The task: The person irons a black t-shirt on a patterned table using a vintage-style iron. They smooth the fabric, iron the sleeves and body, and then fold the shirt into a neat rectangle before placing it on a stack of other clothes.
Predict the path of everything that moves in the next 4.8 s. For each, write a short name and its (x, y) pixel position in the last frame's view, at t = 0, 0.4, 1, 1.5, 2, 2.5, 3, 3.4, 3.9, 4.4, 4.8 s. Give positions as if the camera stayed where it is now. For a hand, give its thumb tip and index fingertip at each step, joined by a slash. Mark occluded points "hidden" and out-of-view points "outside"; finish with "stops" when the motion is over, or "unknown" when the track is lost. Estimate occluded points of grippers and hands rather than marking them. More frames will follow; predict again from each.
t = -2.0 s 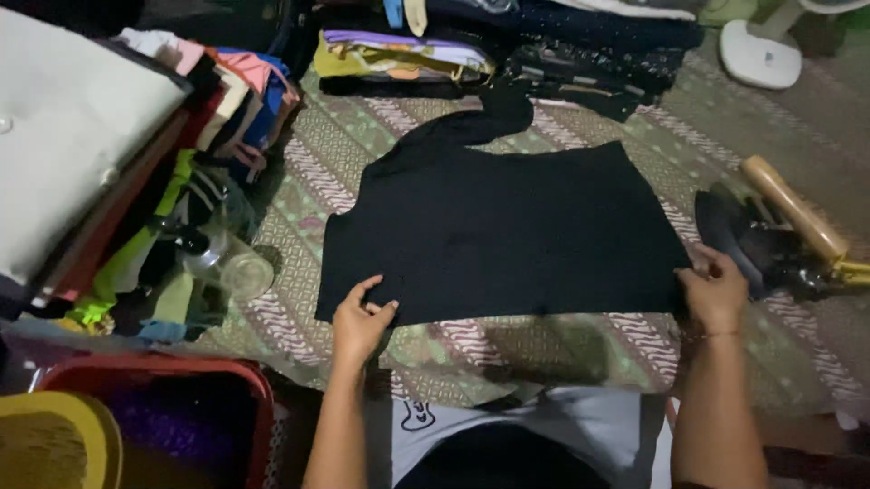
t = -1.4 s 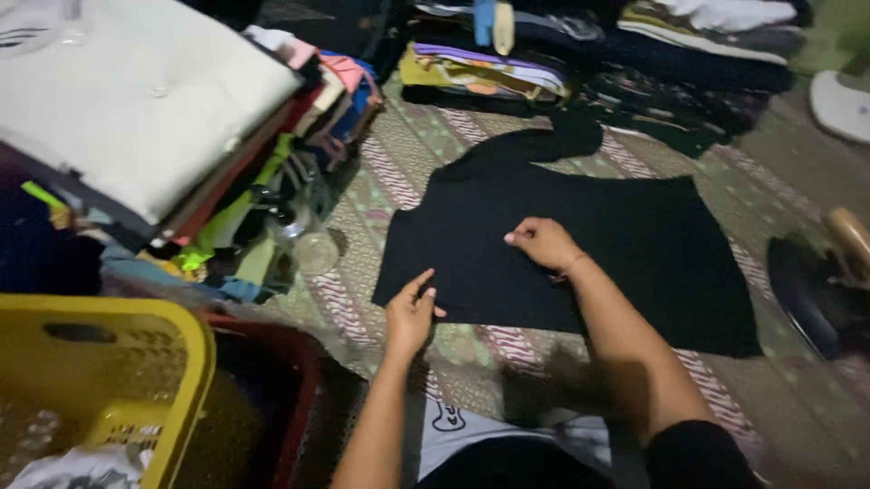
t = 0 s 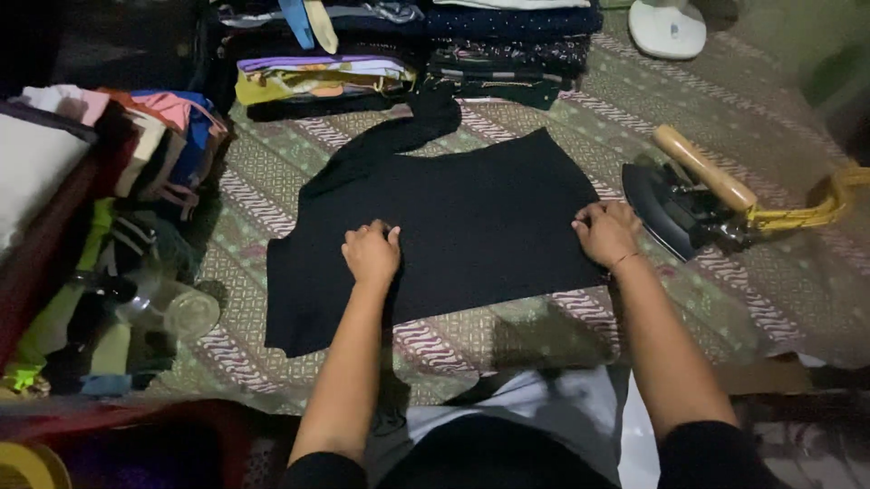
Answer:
black long-sleeved shirt: (446, 234) (445, 226) (446, 238) (447, 233) (447, 233) (447, 233) (429, 230) (426, 229) (436, 240) stops
iron with wooden handle: (687, 197) (687, 197) (687, 197) (687, 197) (687, 197) (687, 197) (687, 197) (687, 197) (687, 197) (678, 218) (680, 233)
left hand: (397, 230)/(385, 234) (388, 223)/(378, 226) (461, 316)/(454, 268) (458, 282)/(452, 271) (410, 272)/(383, 245) (290, 292)/(273, 280) (296, 325)/(283, 321) (279, 322)/(277, 322) (414, 305)/(386, 272) (381, 312)/(352, 289) (321, 312)/(303, 301)
right hand: (577, 225)/(582, 221) (584, 210)/(587, 203) (607, 265)/(599, 255) (558, 247)/(557, 230) (553, 250)/(584, 218) (553, 244)/(583, 212) (553, 237)/(580, 210) (552, 237)/(578, 211) (548, 262)/(567, 228) (683, 182)/(708, 183) (707, 212)/(729, 196)

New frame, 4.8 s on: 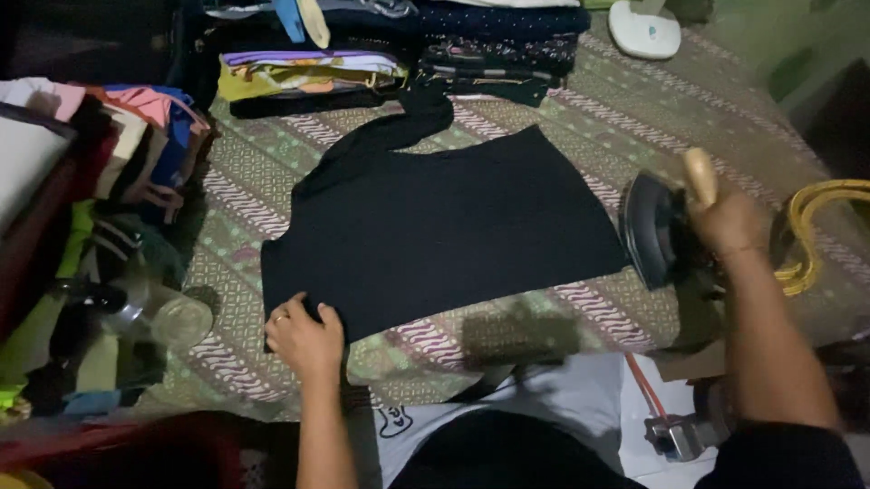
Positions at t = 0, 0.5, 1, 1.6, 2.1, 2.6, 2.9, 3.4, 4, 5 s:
black long-sleeved shirt: (438, 231) (438, 231) (438, 231) (365, 199) (404, 243) stops
iron with wooden handle: (673, 224) (522, 251) (405, 258) (386, 266) (342, 296) (438, 282) (545, 225) (564, 243) (457, 222) (652, 166)
left hand: (321, 308)/(302, 297) (314, 300)/(308, 305) (314, 323)/(302, 296) (295, 321)/(290, 310) (280, 331)/(279, 315) (348, 281)/(341, 267) (414, 277)/(387, 249) (349, 297)/(313, 277) (362, 284)/(329, 268) (394, 280)/(365, 254)
right hand: (695, 206)/(715, 191) (541, 225)/(546, 216) (420, 218)/(420, 214) (404, 233)/(399, 222) (342, 267)/(332, 263) (439, 250)/(437, 252) (553, 197)/(555, 188) (583, 226)/(585, 210) (454, 194)/(448, 185) (669, 140)/(679, 131)

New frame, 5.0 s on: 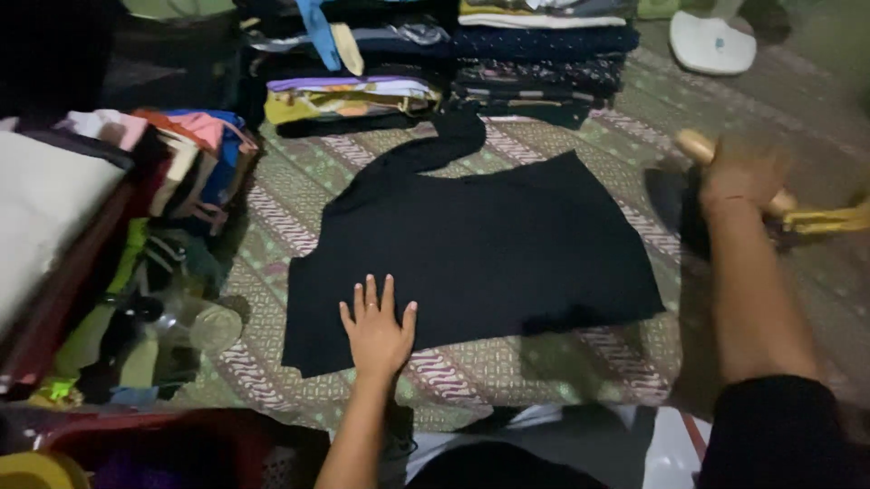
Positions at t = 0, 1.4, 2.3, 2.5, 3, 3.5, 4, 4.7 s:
black long-sleeved shirt: (469, 258) (463, 248) (454, 276) (448, 274) (444, 278) (442, 281) (432, 274) (450, 287)
left hand: (413, 307)/(386, 279) (323, 175)/(327, 185) (336, 271)/(333, 264) (342, 272)/(337, 265) (335, 272)/(333, 275) (338, 275)/(329, 274) (339, 275)/(328, 269) (320, 290)/(328, 279)
right hand: (717, 168)/(730, 158) (571, 147)/(586, 145) (542, 211)/(539, 201) (450, 196)/(447, 173) (468, 154)/(464, 145) (439, 156)/(439, 146) (568, 156)/(562, 117) (677, 447)/(652, 407)

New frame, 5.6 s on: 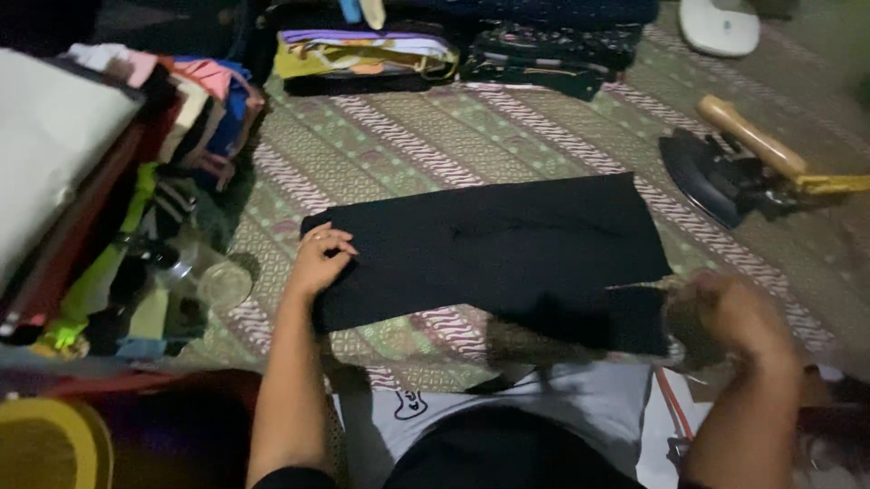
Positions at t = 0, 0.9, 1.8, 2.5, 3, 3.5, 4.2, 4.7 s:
black long-sleeved shirt: (489, 251) (474, 250) (490, 252) (482, 249) (482, 247) (482, 256) (480, 258) (472, 257)
left hand: (346, 258)/(350, 257) (327, 204)/(320, 199) (446, 239)/(456, 235) (351, 205)/(334, 209) (336, 194)/(324, 199) (463, 240)/(465, 228) (445, 248)/(454, 247) (446, 251)/(465, 244)
right hand: (710, 306)/(697, 296) (607, 159)/(620, 159) (613, 198)/(621, 182) (604, 175)/(620, 166) (607, 169)/(614, 164) (623, 219)/(633, 209) (628, 208)/(631, 208) (601, 180)/(606, 176)

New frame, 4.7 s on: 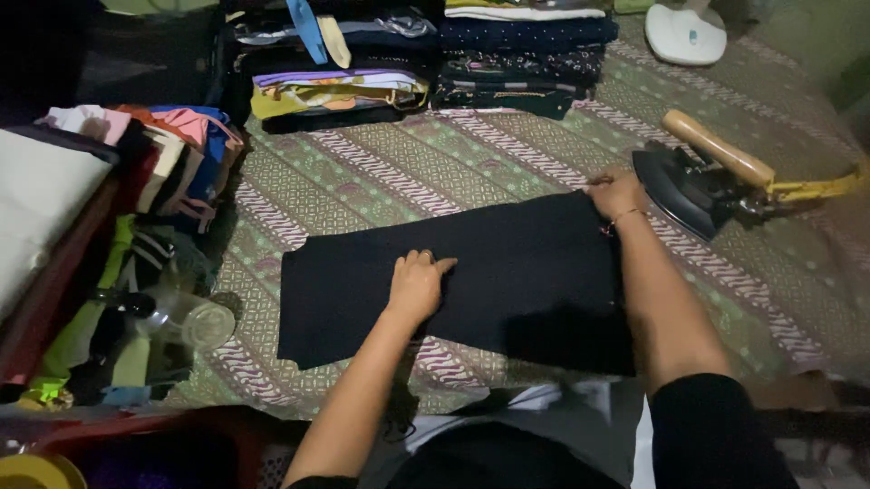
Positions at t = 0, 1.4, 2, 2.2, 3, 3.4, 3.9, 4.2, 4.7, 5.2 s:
black long-sleeved shirt: (465, 274) (468, 257) (459, 256) (459, 259) (450, 256) (458, 260) (466, 260) (469, 249) (459, 248) (467, 257)
left hand: (434, 274)/(452, 265) (277, 243)/(282, 227) (313, 249)/(318, 232) (312, 245)/(313, 234) (400, 342)/(401, 293) (391, 313)/(391, 303) (364, 299)/(372, 291) (351, 260)/(358, 250) (367, 253)/(366, 251) (361, 260)/(363, 263)
right hand: (588, 188)/(593, 184) (526, 245)/(530, 230) (477, 313)/(482, 305) (482, 321)/(491, 314) (507, 376)/(490, 363) (537, 369)/(508, 325) (637, 385)/(615, 352) (626, 196)/(634, 163) (602, 229)/(590, 205) (638, 162)/(647, 164)

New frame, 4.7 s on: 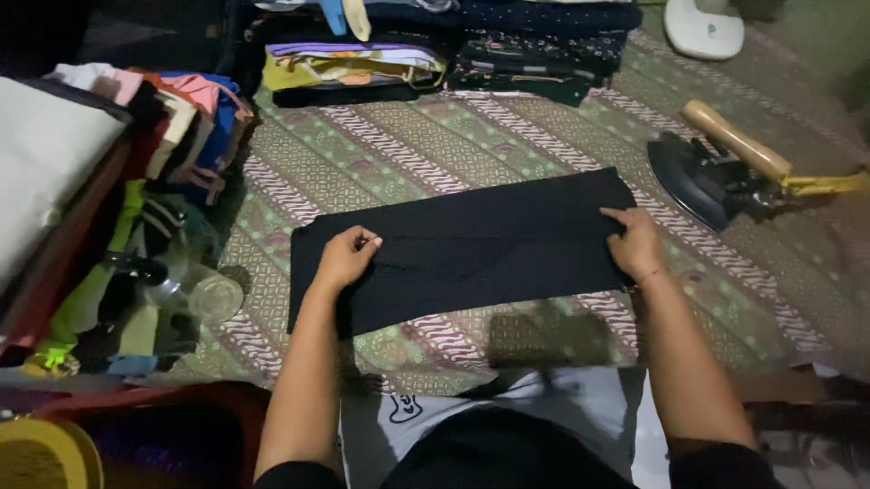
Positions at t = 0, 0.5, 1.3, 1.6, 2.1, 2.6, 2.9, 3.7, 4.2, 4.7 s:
black long-sleeved shirt: (469, 247) (480, 257) (477, 266) (469, 264) (472, 260) (475, 250) (461, 253) (469, 264) (469, 264) (461, 264)
left hand: (376, 246)/(374, 244) (370, 253)/(372, 257) (445, 298)/(452, 286) (444, 301)/(449, 292) (340, 225)/(330, 219) (323, 210)/(315, 211) (276, 229)/(291, 228) (405, 251)/(385, 228) (493, 292)/(474, 253) (404, 217)/(395, 215)
right hand: (612, 237)/(602, 212) (656, 172)/(664, 175) (610, 221)/(625, 221) (624, 202)/(630, 194) (590, 192)/(592, 184) (579, 191)/(593, 176) (587, 186)/(591, 170) (579, 253)/(597, 228) (564, 228)/(578, 196) (573, 190)/(588, 189)

